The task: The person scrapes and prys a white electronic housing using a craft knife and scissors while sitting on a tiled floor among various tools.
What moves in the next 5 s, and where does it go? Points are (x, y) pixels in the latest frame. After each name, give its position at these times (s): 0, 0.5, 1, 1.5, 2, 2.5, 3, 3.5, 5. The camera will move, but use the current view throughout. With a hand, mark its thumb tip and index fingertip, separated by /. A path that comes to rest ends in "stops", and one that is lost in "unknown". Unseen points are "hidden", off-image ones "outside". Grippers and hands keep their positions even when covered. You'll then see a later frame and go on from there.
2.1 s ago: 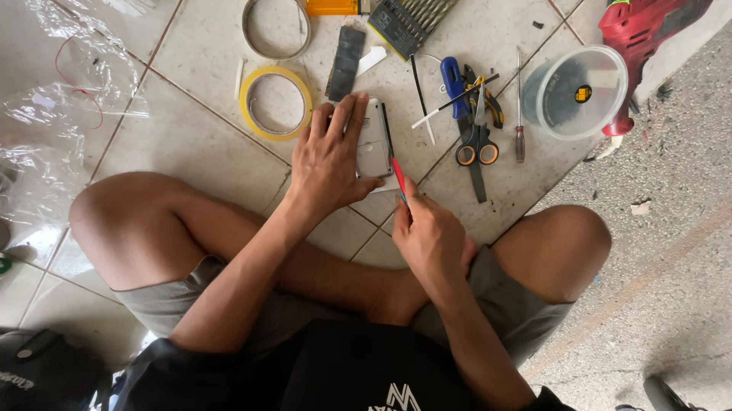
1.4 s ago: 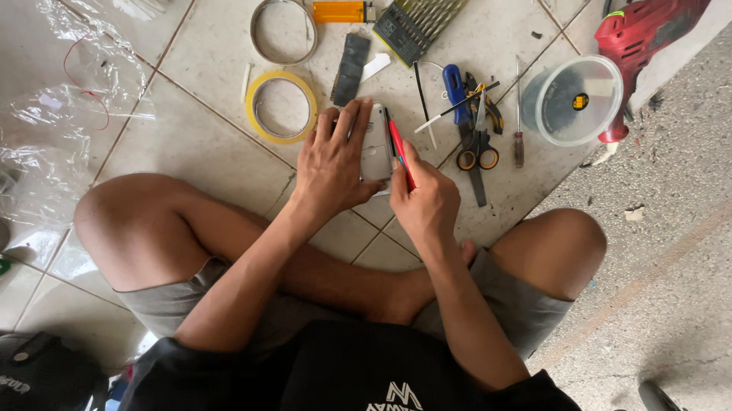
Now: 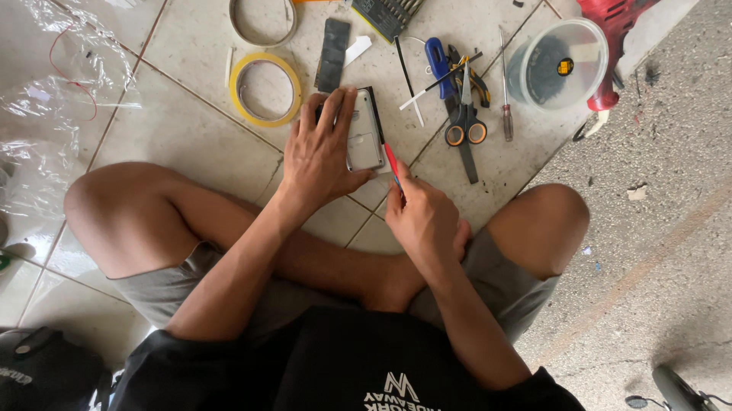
red craft knife: (392, 162) (391, 161) (403, 163) (452, 142) (453, 141) (449, 142) (402, 167) (396, 164) (411, 189)
left hand: (369, 178)/(352, 91) (371, 188)/(356, 99) (369, 188)/(355, 100) (371, 190)/(355, 100) stops
right hand: (397, 185)/(397, 162) (396, 186)/(397, 164) (406, 182)/(405, 159) (449, 159)/(459, 141) (450, 157)/(459, 139) (448, 157)/(455, 137) (405, 181)/(404, 160) (399, 181)/(397, 161) (414, 206)/(413, 185)

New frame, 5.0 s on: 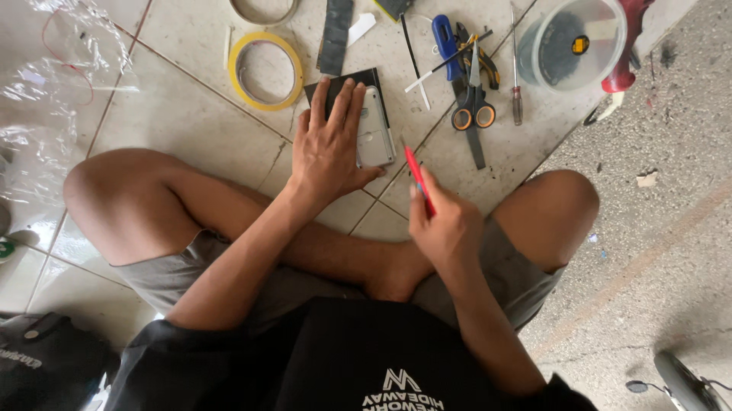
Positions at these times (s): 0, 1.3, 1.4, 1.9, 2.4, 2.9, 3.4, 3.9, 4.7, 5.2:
red craft knife: (416, 175) (409, 196) (418, 190) (424, 172) (401, 166) (395, 149) (409, 165) (425, 133) (446, 123) (440, 102)
white electronic housing: (369, 128) (366, 128) (363, 128) (360, 129) (359, 130) (359, 129) (358, 131) (358, 132) (358, 111) (358, 105)
thin black strip with white tip: hidden hidden hidden hidden hidden (384, 104) (388, 99) (423, 80) stops
left hand: (377, 179)/(359, 87) (378, 175)/(355, 87) (376, 172)/(351, 87) (373, 173)/(349, 89) (373, 175)/(349, 89) (372, 173)/(350, 89) (375, 175)/(350, 89) (372, 175)/(350, 89) (376, 155)/(350, 67) (370, 154)/(349, 60)
right hand: (419, 192)/(419, 171) (417, 216)/(411, 193) (419, 207)/(420, 185) (424, 186)/(423, 179) (403, 182)/(401, 163) (398, 171)/(397, 150) (409, 183)/(413, 165) (421, 150)/(427, 130) (445, 147)/(442, 142) (440, 127)/(439, 117)

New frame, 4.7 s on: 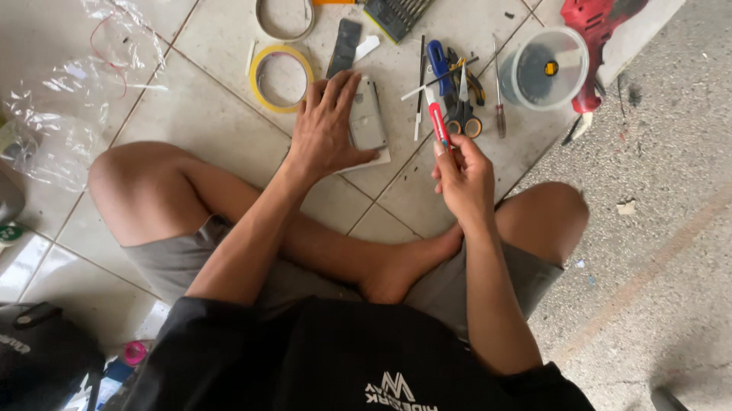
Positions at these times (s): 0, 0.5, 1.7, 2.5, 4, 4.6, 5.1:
red craft knife: (439, 126) (434, 109) (431, 105) (425, 103) (391, 112) (384, 107) (384, 106)
right hand: (438, 145)/(436, 143) (434, 130)/(433, 123) (432, 125)/(431, 119) (423, 123)/(424, 115) (392, 125)/(392, 104) (387, 125)/(386, 106) (386, 123)/(385, 102)

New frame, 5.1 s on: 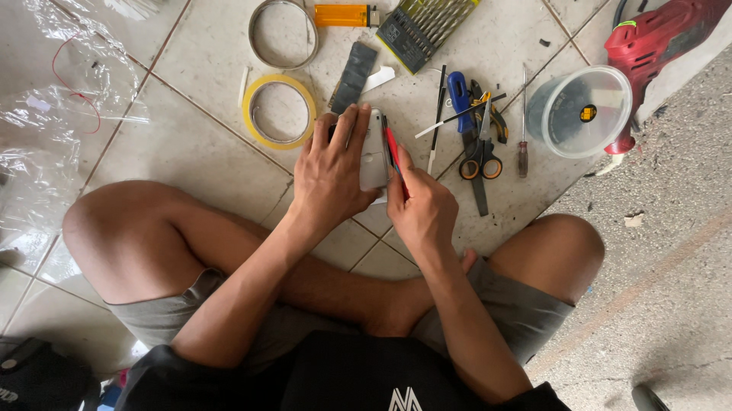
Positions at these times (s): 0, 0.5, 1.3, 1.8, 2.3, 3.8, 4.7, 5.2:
red craft knife: (395, 152) (394, 156) (398, 180) (401, 202) (405, 161) (425, 210) (448, 201) (449, 198)
white electronic housing: (366, 151) (367, 151) (368, 150) (369, 151) (369, 152) (370, 161) (374, 174) (373, 173)
left hand: (373, 197)/(365, 110) (372, 197)/(364, 111) (373, 197)/(364, 109) (374, 199)/(363, 111) (373, 200)/(363, 111) (380, 205)/(360, 119) (377, 220)/(368, 137) (379, 219)/(367, 136)
right hand: (396, 170)/(396, 149) (396, 179)/(399, 155) (400, 207)/(404, 181) (406, 232)/(406, 203) (403, 177)/(408, 152) (423, 227)/(425, 201) (445, 217)/(448, 192) (447, 214)/(449, 190)

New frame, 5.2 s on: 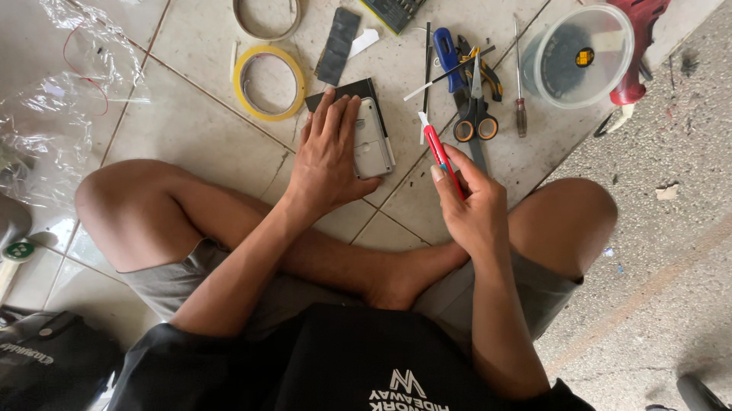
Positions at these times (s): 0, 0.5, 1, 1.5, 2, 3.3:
red craft knife: (440, 155) (433, 156) (399, 163) (399, 181) (409, 204) (439, 124)
white electronic housing: (366, 138) (367, 139) (367, 139) (366, 139) (366, 139) (354, 121)
thin black strip with white tip: hidden hidden (380, 119) (380, 121) (411, 144) hidden
left hand: (375, 186)/(356, 100) (376, 188)/(356, 100) (376, 187)/(356, 100) (376, 188)/(356, 100) (382, 182)/(356, 99) (367, 170)/(345, 78)
right hand: (439, 171)/(441, 148) (430, 173)/(434, 145) (404, 180)/(399, 157) (407, 208)/(404, 180) (415, 228)/(409, 199) (436, 149)/(436, 140)

